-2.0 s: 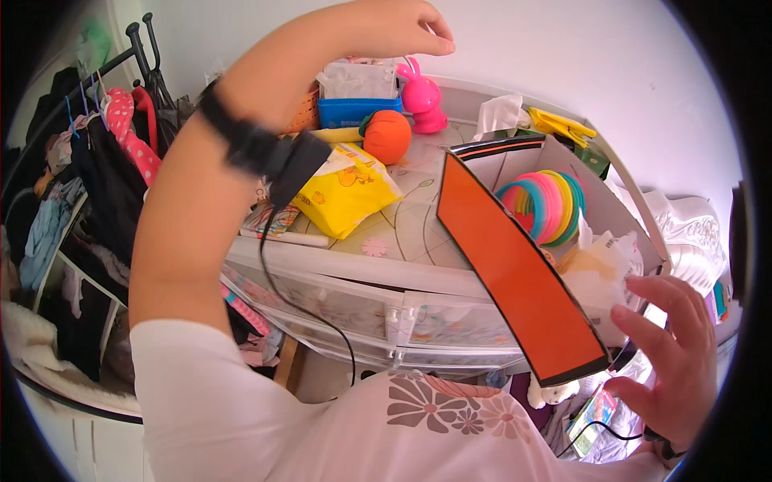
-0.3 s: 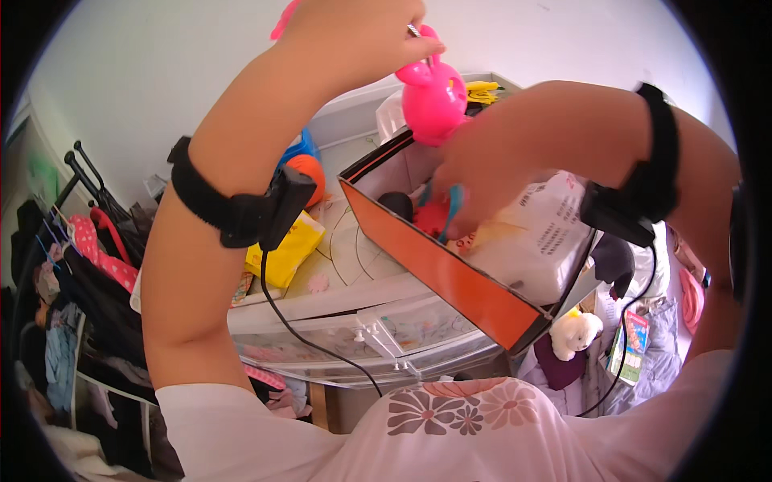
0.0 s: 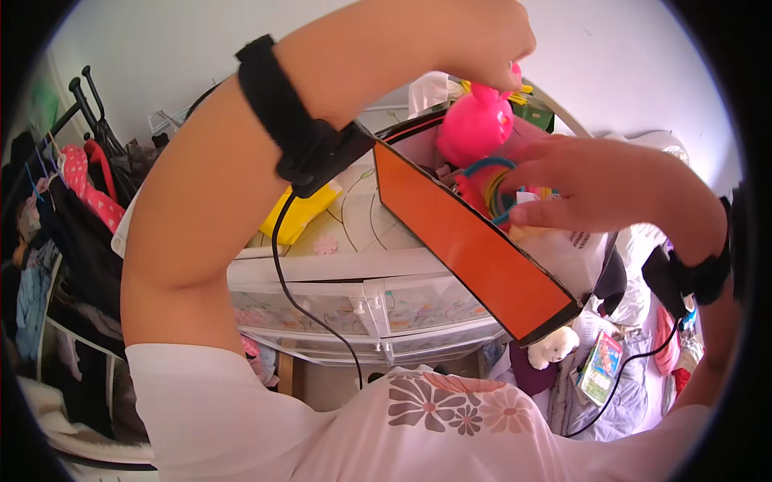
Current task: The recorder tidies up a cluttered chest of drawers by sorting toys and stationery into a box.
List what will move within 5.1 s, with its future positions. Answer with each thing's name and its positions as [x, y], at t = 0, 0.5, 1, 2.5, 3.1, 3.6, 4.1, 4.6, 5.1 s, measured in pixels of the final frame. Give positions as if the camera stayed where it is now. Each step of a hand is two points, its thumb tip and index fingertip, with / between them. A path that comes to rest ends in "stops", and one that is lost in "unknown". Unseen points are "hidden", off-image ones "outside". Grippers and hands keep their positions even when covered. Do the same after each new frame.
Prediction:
pink rabbit desk lamp: [476, 123] [490, 142] [459, 135] stops
beige patterned cloth: hidden [197, 231] [197, 231] [197, 231] [173, 182] [192, 217] stops
white marker with orange band: [255, 248] [255, 248] [255, 248] [255, 248] [258, 234] [326, 193] [338, 183] [272, 153] [296, 177]
clear plastic pencil case: hidden [225, 97] [225, 97] [225, 97] [225, 97] [224, 90] [244, 44] [320, 242] [337, 273]
left hand: [520, 72]/[500, 49] [525, 95]/[515, 66] [278, 183]/[298, 146] [178, 238]/[182, 217] [181, 229]/[181, 213] [218, 69]/[219, 59] [229, 62]/[227, 44] [231, 317]/[194, 254] [219, 344]/[215, 293]
right hand: [521, 216]/[521, 193] [549, 214]/[563, 213] [585, 369]/[554, 324] [259, 274]/[252, 257] [276, 232]/[259, 213] [348, 196]/[345, 182] [352, 191]/[354, 180] [286, 296]/[318, 205] [377, 287]/[361, 194]

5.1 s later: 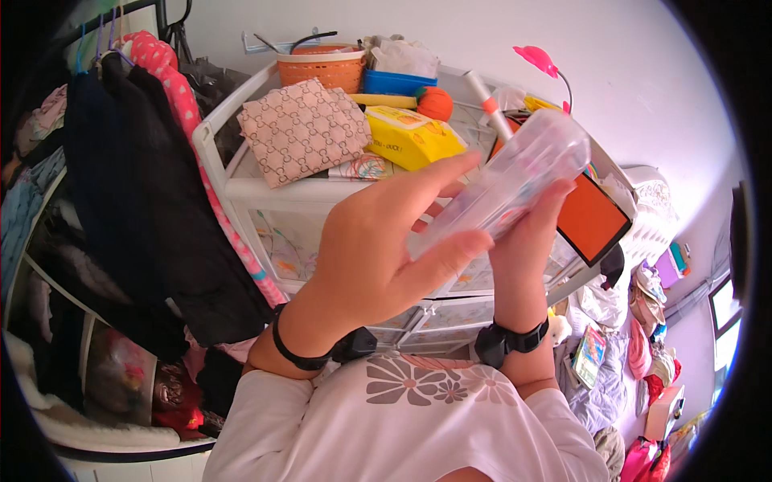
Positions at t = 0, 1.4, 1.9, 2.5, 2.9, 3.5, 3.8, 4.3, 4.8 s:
white marker with orange band: [496, 114] [537, 155] [521, 160] hidden hidden [418, 268] [408, 262] [408, 248] [422, 247]
clear plastic pencil case: [507, 187] [465, 139] [463, 147] [425, 144] [356, 148] [398, 212] [397, 210] [394, 204] [380, 192]
left hand: [462, 212]/[464, 165] [451, 216]/[431, 130] [446, 211]/[430, 137] [373, 124]/[377, 114] [287, 115]/[319, 109] [338, 146]/[367, 156] [332, 145]/[365, 152] [331, 140]/[359, 143] [340, 157]/[358, 156]
right hand: [571, 179]/[522, 141] [498, 133]/[474, 111] [500, 140]/[460, 120] [533, 149]/[479, 115] [542, 155]/[524, 131] [491, 248]/[481, 235] [465, 271]/[457, 238] [432, 260]/[400, 245] [457, 236]/[443, 204]

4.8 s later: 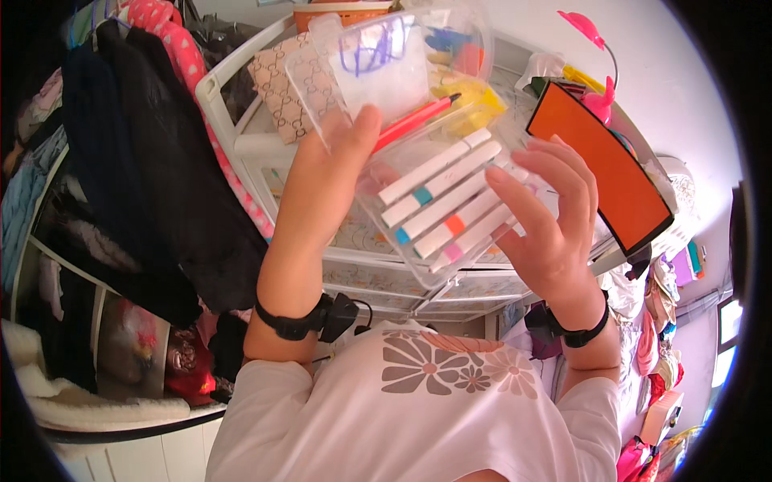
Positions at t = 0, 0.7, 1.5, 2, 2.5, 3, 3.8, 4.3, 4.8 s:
clear plastic pencil case: [416, 151] [495, 199] [510, 198] [497, 202] outside outside outside stops
orange plush pumpkin on a yellow stick: [455, 57] [455, 57] [455, 57] [455, 57] [455, 57] [455, 57] outside [670, 106] [661, 162]
left hand: [373, 108]/[392, 109] [459, 229]/[490, 170] [425, 169]/[402, 117] [417, 171]/[387, 121] unknown
right hand: [502, 208]/[494, 170] [504, 199]/[517, 159] [553, 198]/[594, 163] [542, 198]/[583, 166] [664, 250]/[703, 192] [691, 301]/[699, 280] [652, 317]/[658, 310] [642, 311]/[650, 305] [638, 309]/[646, 303]

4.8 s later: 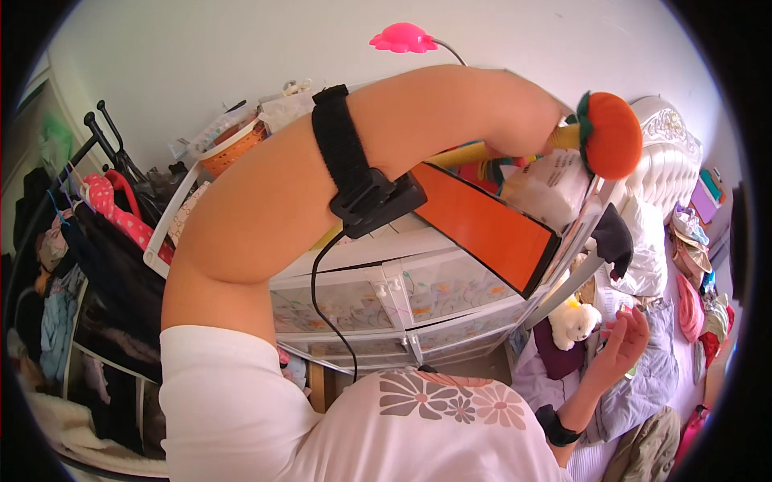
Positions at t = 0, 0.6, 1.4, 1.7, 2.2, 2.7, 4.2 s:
beige patterned cloth: [187, 214] [187, 214] [187, 214] [187, 214] [187, 214] hidden [239, 211]
orange plush pumpkin on a yellow stick: [573, 136] [550, 123] [550, 123] [550, 123] [550, 123] [550, 123] hidden
yellow wet wipes pack: [305, 202] [305, 202] [316, 199] [298, 161] [424, 62] [489, 127] [442, 126]
left hand: [548, 148]/[532, 137] [483, 98]/[476, 78] [280, 206]/[310, 168] [270, 185]/[285, 136] [409, 80]/[441, 3] [497, 148]/[512, 82] [230, 255]/[206, 213]
right hand: [624, 318]/[636, 305] [621, 310]/[629, 297] [639, 299]/[643, 288] [646, 315]/[652, 306] [644, 321]/[649, 313] [628, 309]/[630, 301] [676, 293]/[684, 282]

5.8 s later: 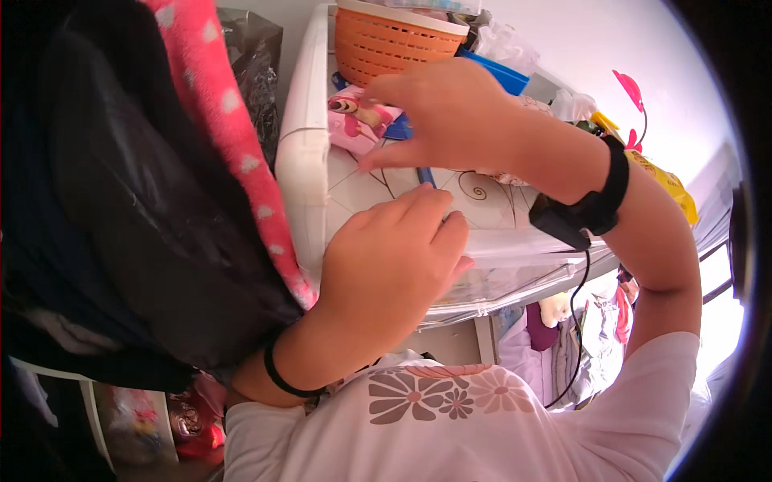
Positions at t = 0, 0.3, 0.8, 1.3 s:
pink cartoon packet: [359, 119] [370, 91] [634, 131] [616, 145]
right hand: [377, 142]/[386, 109] [447, 97]/[443, 81] [656, 119]/[662, 129] [617, 128]/[627, 126]

